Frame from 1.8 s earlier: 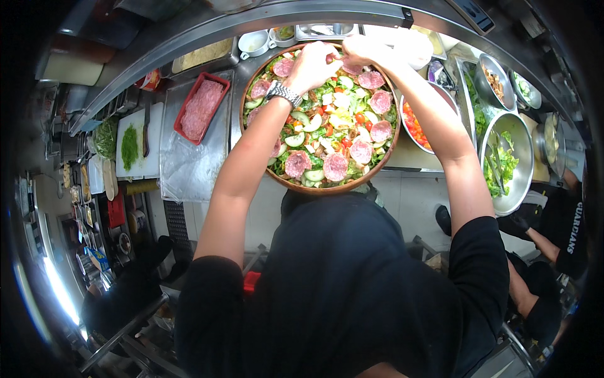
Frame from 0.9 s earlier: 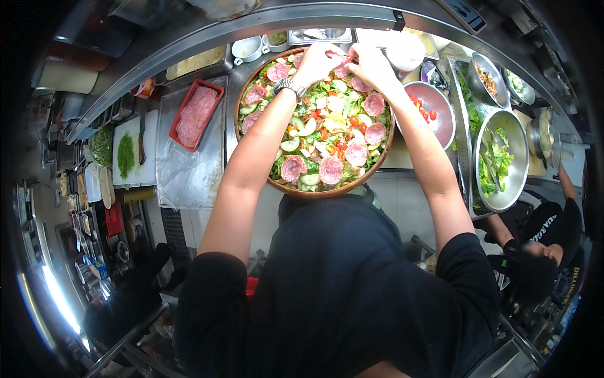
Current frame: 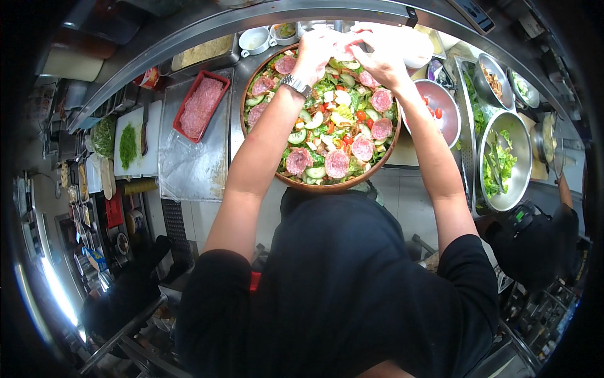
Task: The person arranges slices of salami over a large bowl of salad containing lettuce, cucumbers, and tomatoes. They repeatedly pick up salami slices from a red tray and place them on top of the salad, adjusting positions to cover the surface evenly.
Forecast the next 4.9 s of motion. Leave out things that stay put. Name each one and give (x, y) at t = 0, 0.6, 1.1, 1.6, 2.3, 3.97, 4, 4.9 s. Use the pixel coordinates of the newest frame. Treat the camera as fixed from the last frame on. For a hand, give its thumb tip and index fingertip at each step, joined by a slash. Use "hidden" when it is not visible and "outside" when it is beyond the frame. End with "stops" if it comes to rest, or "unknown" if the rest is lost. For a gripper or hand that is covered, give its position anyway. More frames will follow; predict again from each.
salami slice: (343, 51) (350, 62) stops
salami slice: (338, 40) (334, 40) (330, 31) (351, 30) (358, 39) (309, 53) stops
left hand: (334, 35)/(341, 35) (323, 24)/(329, 20) (335, 29)/(337, 26) (354, 39)/(350, 29) (354, 50)/(353, 42) (341, 62)/(339, 59) (342, 63)/(339, 60) (335, 45)/(333, 42)
right hand: (351, 47)/(351, 37) (352, 48)/(348, 36) (347, 46)/(352, 38) (358, 41)/(362, 35) (360, 50)/(362, 45) (357, 55)/(361, 51) (358, 55)/(362, 51) (372, 57)/(377, 49)

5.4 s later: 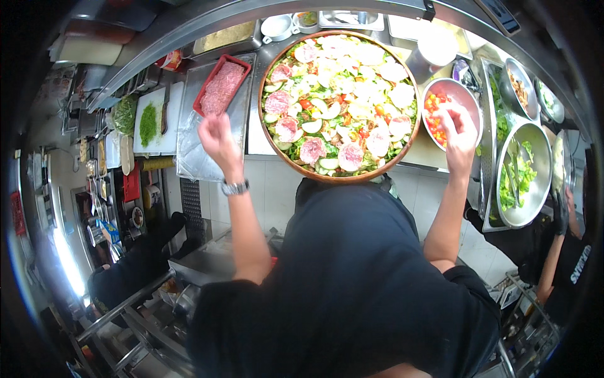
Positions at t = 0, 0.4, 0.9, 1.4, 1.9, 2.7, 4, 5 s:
red tray of salami: (222, 87) (222, 87) (222, 87) (222, 87) (222, 87) (226, 82) (229, 95) (215, 98)
clear plastic wrap: (195, 135) (195, 135) (195, 135) (195, 135) (195, 135) (215, 82) (228, 104) (214, 103)
steel bowl of chopped tomatoes: (450, 113) (450, 113) (450, 113) (450, 113) (450, 113) (450, 113) (450, 113) (516, 95)
left hand: (227, 114)/(217, 115) (289, 186)/(292, 190) (296, 216)/(305, 223) (220, 180)/(215, 183) (187, 161)/(190, 165) (204, 87)/(194, 81) (214, 88)/(216, 87) (258, 147)/(258, 140)
right hand: (438, 113)/(438, 105) (360, 188)/(356, 171) (351, 211)/(352, 209) (322, 216)/(328, 213) (248, 202)/(241, 185) (222, 74)/(230, 66) (238, 89)/(251, 87) (489, 120)/(504, 129)

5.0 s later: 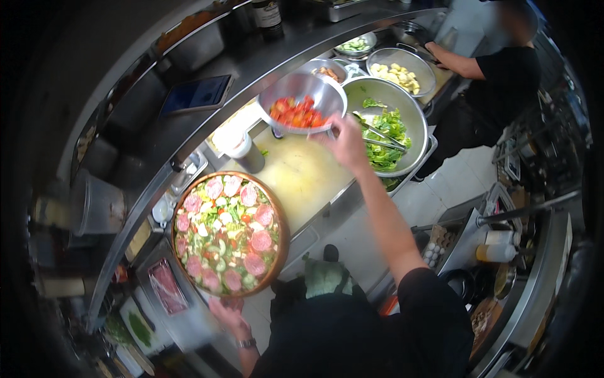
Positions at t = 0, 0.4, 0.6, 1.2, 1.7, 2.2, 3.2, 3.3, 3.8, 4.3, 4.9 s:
steel bowl of chopped tomatoes: (302, 102) (323, 70) (322, 71) stops
handful of cooked meat strips: hidden hidden hidden hidden hidden hidden (471, 331) (470, 331) (468, 336) (480, 340) (330, 199)
left hand: (214, 301)/(213, 296) (231, 294)/(238, 289) (230, 295)/(238, 289) (215, 306)/(225, 303) (205, 295)/(205, 300) (254, 255)/(248, 244) (462, 335)/(464, 329) (458, 337)/(460, 331) (440, 341)/(441, 337) (458, 345)/(462, 331) (316, 222)/(311, 194)
right hand: (308, 142)/(326, 129) (318, 85)/(333, 73) (330, 88)/(340, 71) (413, 169)/(410, 166) (409, 176)/(404, 168) (394, 262)/(399, 257) (461, 340)/(461, 356) (463, 335)/(463, 351) (463, 340)/(465, 346) (468, 356)/(469, 356) (323, 227)/(321, 204)

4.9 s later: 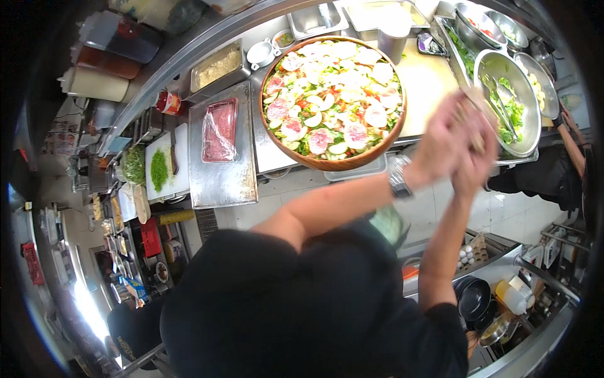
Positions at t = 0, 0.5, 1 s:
handful of cooked meat strips: (469, 121) (334, 86) (344, 83)
left hand: (475, 120)/(467, 99) (332, 77)/(333, 64) (331, 83)/(331, 66)
right hand: (457, 138)/(469, 116) (322, 88)/(317, 72) (342, 85)/(341, 71)

